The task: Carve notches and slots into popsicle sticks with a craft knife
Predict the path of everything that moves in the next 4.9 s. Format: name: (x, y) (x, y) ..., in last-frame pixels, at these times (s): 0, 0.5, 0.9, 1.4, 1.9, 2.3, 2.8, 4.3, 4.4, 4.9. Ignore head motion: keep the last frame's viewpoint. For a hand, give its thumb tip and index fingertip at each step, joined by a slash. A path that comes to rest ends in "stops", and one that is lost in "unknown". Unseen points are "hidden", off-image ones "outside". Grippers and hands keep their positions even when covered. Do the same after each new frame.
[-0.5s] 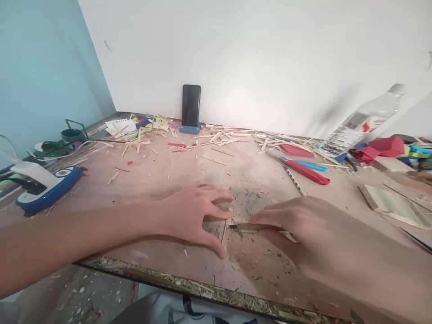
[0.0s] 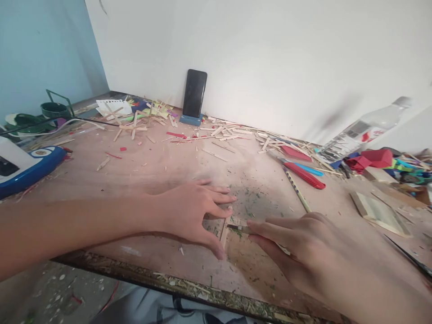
craft knife with wooden handle: (260, 235) (250, 231) (252, 234) (251, 231) (247, 232) (248, 233) (245, 233) (245, 226) (245, 226) (250, 223)
right hand: (264, 234)/(261, 249) (269, 239)/(249, 231) (262, 237)/(253, 242) (267, 236)/(246, 230) (280, 245)/(253, 240) (274, 245)/(259, 250) (270, 251)/(250, 233) (268, 232)/(246, 221) (265, 231)/(246, 222) (264, 227)/(250, 222)

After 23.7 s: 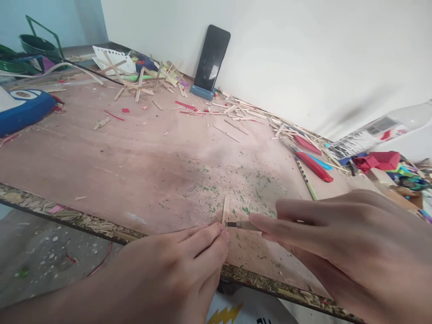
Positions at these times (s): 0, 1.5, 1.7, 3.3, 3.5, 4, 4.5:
left hand: (215, 269)/(229, 249) (219, 265)/(232, 249) (220, 265)/(233, 250) (223, 264)/(231, 252) stops
right hand: (290, 231)/(276, 247) (298, 238)/(254, 232) (299, 234)/(257, 237) (297, 238)/(255, 231) (289, 238)/(262, 245) (299, 238)/(250, 231) (300, 231)/(256, 226)

